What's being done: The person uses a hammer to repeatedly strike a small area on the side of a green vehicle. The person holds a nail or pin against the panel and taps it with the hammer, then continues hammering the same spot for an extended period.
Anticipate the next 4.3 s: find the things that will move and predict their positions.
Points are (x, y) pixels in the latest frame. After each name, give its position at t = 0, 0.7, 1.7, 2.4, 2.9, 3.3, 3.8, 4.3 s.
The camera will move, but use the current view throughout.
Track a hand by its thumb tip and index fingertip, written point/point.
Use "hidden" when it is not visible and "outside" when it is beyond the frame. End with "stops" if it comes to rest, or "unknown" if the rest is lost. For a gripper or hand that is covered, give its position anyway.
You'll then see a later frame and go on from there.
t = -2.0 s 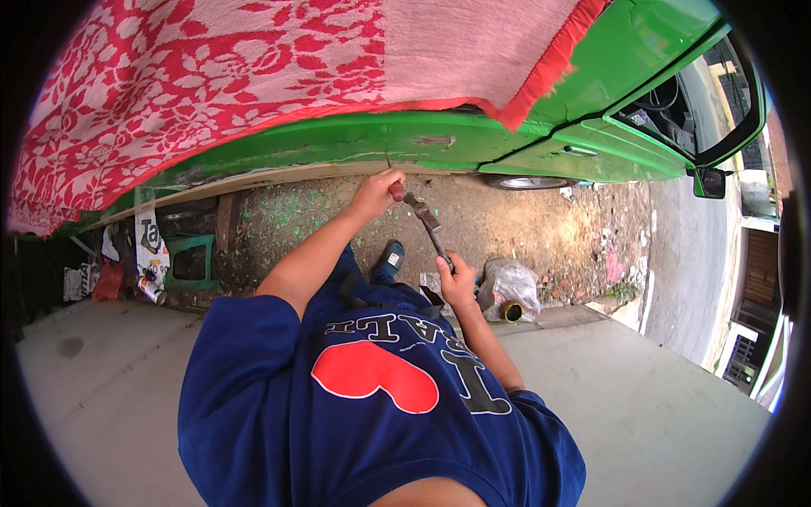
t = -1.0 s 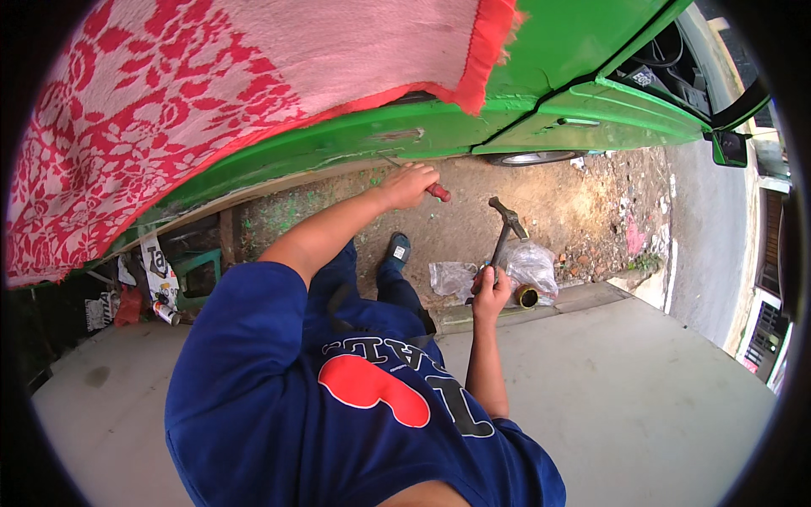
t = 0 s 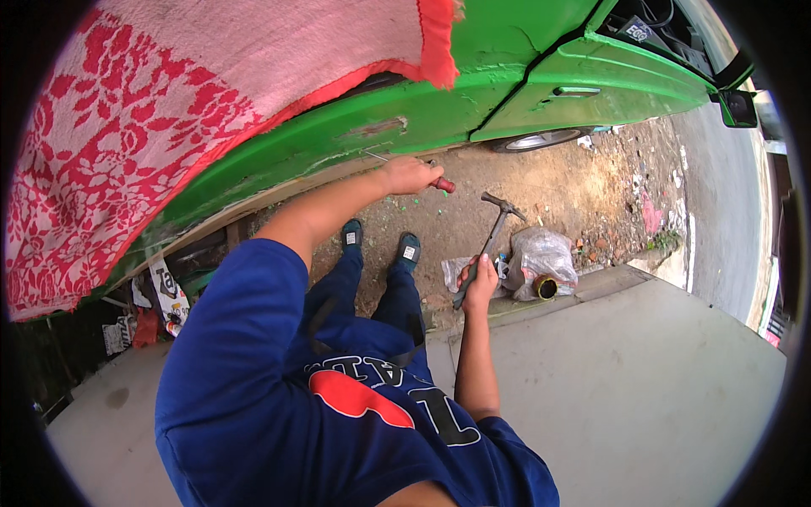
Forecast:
metal hammer with dark grip: (489, 238) (475, 237) (518, 230) (479, 217) (444, 225) (430, 210) (361, 242) (365, 224)
red-handled screwdriver or chisel: (416, 172) (418, 166) (384, 171) (342, 193) (336, 196) (332, 193) stops
left hand: (430, 182)/(430, 177) (430, 171)/(432, 167) (390, 186)/(397, 172) (346, 208)/(348, 194) (338, 209)/(339, 196) (335, 203)/(335, 189) stops
right hand: (486, 254)/(472, 263) (469, 249)/(448, 254) (516, 247)/(497, 259) (483, 224)/(470, 241) (446, 240)/(438, 258) (430, 224)/(430, 245) (375, 257)/(383, 241) (381, 251)/(390, 239)

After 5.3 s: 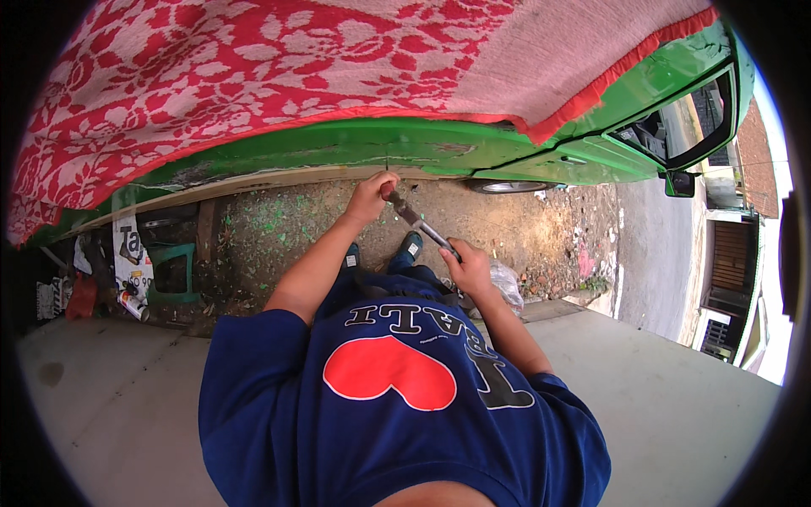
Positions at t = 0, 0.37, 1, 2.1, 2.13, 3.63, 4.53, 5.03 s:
metal hammer with dark grip: (428, 229) (428, 229) (429, 229) (444, 235) (445, 235) (436, 233) (440, 236) (460, 235)
right hand: (440, 253)/(446, 246) (440, 246)/(446, 239) (440, 253)/(446, 248) (450, 258)/(454, 254) (450, 259)/(454, 255) (442, 256)/(446, 251) (445, 259)/(449, 254) (457, 256)/(457, 254)

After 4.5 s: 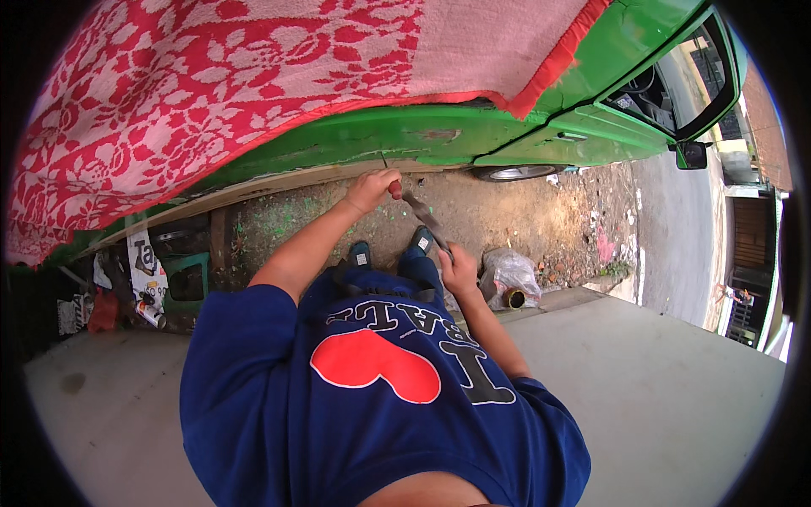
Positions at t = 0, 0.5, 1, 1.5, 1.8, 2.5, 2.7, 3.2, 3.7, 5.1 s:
metal hammer with dark grip: (433, 228) (454, 226) (449, 216) (453, 223) (443, 230) (414, 240) (406, 227) (411, 232) (445, 227) (446, 222)
right hand: (439, 251)/(444, 246) (451, 248)/(453, 245) (454, 235)/(458, 237) (458, 245)/(459, 247) (448, 256)/(451, 255) (421, 260)/(427, 254) (418, 254)/(426, 250) (423, 258)/(431, 255) (447, 251)/(452, 249) (448, 245)/(452, 247)

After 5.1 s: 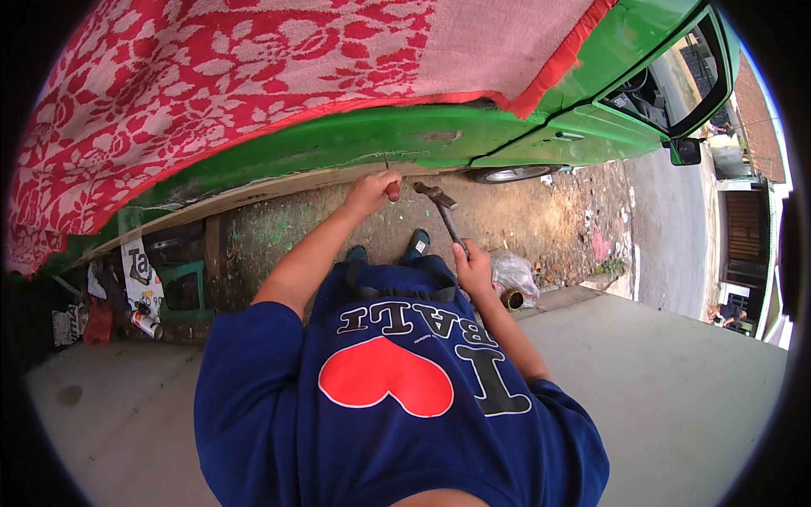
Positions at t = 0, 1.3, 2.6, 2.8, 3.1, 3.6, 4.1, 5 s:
metal hammer with dark grip: (449, 223) (444, 224) (468, 219) (459, 213) (459, 207) (467, 209) (457, 241) (462, 270)
red-handled screwdriver or chisel: (392, 184) (393, 182) (385, 186) (378, 188) (383, 189) (388, 182) (395, 192) (413, 195)
left hand: (389, 194)/(395, 185) (391, 186)/(397, 177) (381, 195)/(389, 184) (377, 200)/(385, 186) (381, 201)/(390, 187) (386, 194)/(398, 181) (397, 201)/(405, 199) (425, 215)/(419, 206)
right hand: (452, 246)/(455, 248) (453, 246)/(457, 243) (469, 246)/(469, 249) (465, 239)/(466, 248) (466, 230)/(467, 233) (474, 230)/(473, 234) (454, 264)/(452, 271) (452, 290)/(444, 301)

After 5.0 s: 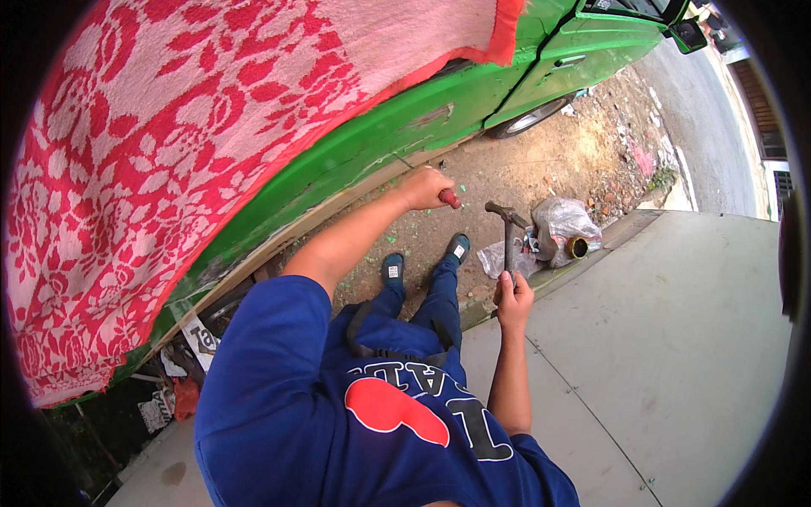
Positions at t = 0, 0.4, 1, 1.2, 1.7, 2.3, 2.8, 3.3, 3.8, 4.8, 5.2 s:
metal hammer with dark grip: (509, 247) (500, 246) (487, 256) (472, 261) (456, 260) (480, 257) (479, 235) (479, 232) (482, 235) (472, 240) (496, 239)
left hand: (452, 202)/(442, 194) (445, 209)/(438, 201) (436, 210)/(434, 207) (435, 211)/(431, 208) (435, 207)/(430, 202) (448, 187)/(435, 180) (445, 195)/(433, 187) (442, 194)/(434, 188) (443, 196)/(435, 189) (443, 193)/(431, 187) (442, 190)/(431, 183)
right hand: (505, 272)/(501, 285) (497, 272)/(493, 284) (482, 281)/(477, 292) (467, 285)/(462, 295) (446, 277)/(440, 284) (467, 271)/(451, 277) (469, 259)/(457, 269) (475, 257)/(468, 272) (477, 258)/(470, 273) (469, 269)/(457, 280) (486, 260)/(473, 270)

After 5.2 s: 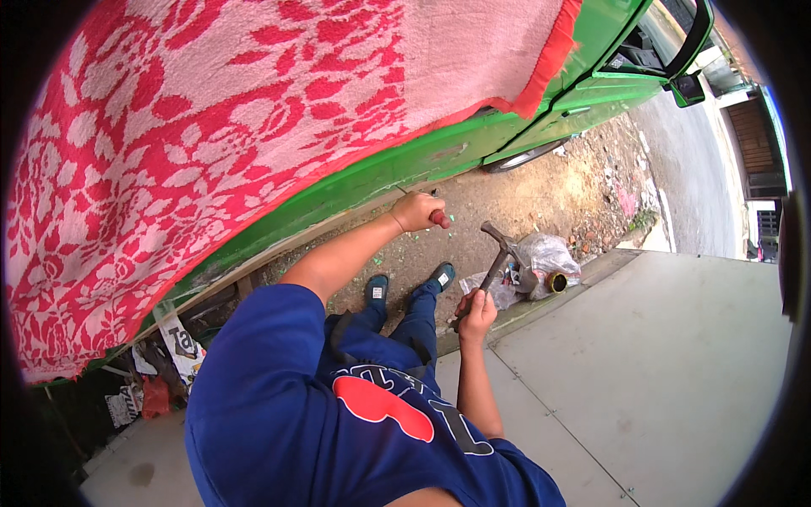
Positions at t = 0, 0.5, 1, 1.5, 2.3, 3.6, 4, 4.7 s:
metal hammer with dark grip: (492, 271) (480, 267) (480, 281) (468, 275) (496, 270) (503, 271) (493, 258) (496, 267)
right hand: (481, 290)/(467, 299) (473, 290)/(461, 301) (464, 296)/(452, 305) (459, 294)/(449, 306) (487, 291)/(476, 304) (488, 284)/(476, 292) stops

